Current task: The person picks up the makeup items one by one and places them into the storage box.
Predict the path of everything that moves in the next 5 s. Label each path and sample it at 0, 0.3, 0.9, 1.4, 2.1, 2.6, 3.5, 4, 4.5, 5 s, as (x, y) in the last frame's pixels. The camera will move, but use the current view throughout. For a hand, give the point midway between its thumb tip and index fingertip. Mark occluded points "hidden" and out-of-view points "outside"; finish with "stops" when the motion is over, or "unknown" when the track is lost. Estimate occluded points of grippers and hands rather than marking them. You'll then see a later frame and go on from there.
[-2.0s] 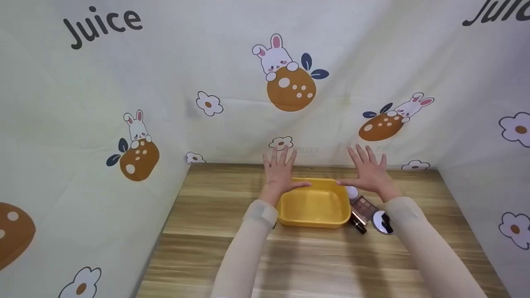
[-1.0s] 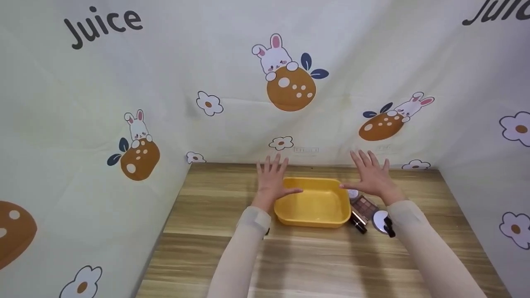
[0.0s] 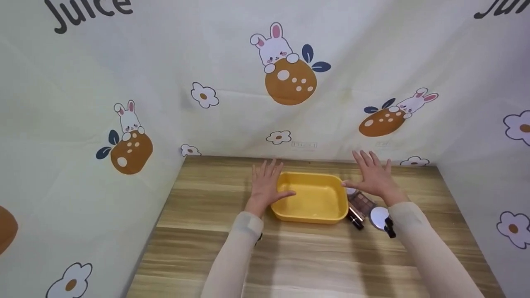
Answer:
right hand: (345, 169) (344, 173) (348, 177) (354, 181) (366, 195) (369, 198) (356, 192) (347, 190) (342, 190) (342, 192)

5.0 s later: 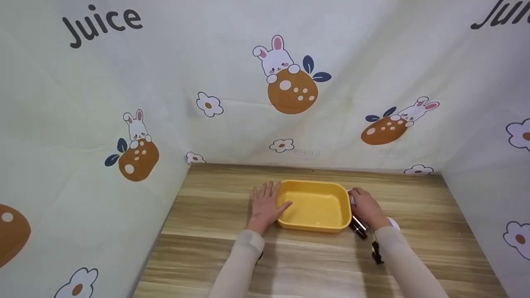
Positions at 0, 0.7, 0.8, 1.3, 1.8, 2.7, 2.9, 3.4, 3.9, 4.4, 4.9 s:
small white-lidded cosmetic jar: (353, 198) (354, 197) (354, 195) (356, 188) (354, 183) (337, 184) (333, 185) (322, 188) (310, 191) (302, 196) (296, 198)
right hand: (345, 200) (346, 199) (347, 198) (351, 191) (349, 186) (332, 187) (327, 189) (317, 192) (304, 196) (296, 200) (290, 203)

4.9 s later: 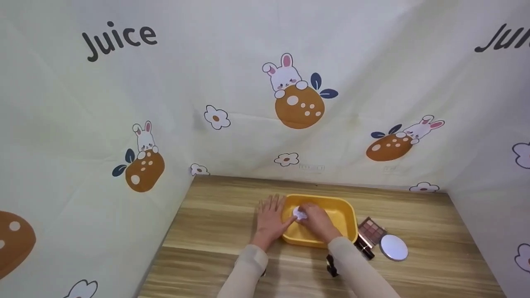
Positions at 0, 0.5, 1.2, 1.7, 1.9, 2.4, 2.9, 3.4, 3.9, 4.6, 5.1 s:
right hand: (294, 218) (290, 215) (297, 216) (304, 213) (308, 212) (325, 209) (344, 210) (355, 213) (363, 216) (374, 223) (378, 228)

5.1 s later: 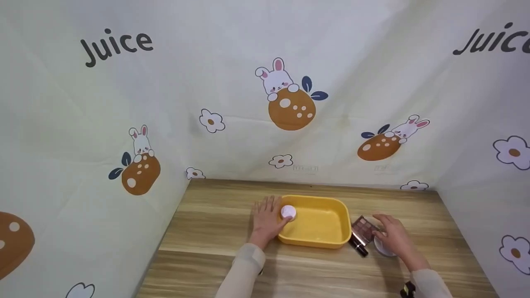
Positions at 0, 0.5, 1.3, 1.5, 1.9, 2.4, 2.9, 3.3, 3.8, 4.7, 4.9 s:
right hand: (371, 226) (376, 231) (379, 239) (377, 240) (376, 242) stops

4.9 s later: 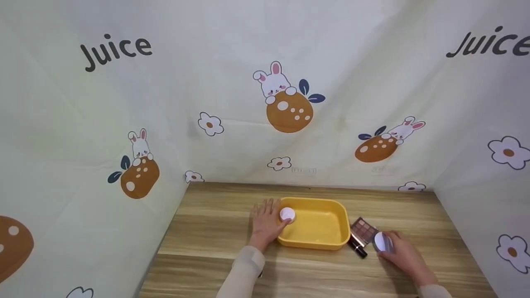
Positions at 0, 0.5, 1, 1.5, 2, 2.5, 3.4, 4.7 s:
round silver mirrored compact: (384, 243) (385, 238) (381, 229) (374, 223) (368, 218) (362, 215) (352, 212) (326, 219)
right hand: (378, 246) (378, 240) (375, 231) (369, 225) (362, 220) (356, 217) (346, 214) (319, 220)

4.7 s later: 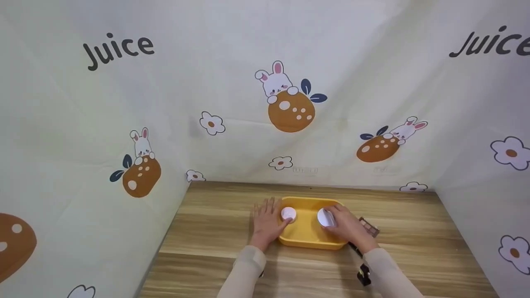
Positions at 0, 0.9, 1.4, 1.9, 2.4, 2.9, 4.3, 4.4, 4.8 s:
round silver mirrored compact: (327, 219) (311, 220) (308, 222) stops
right hand: (320, 220) (304, 223) (300, 225) (301, 226) (299, 223) (300, 223) (330, 216) (333, 216) (344, 220)

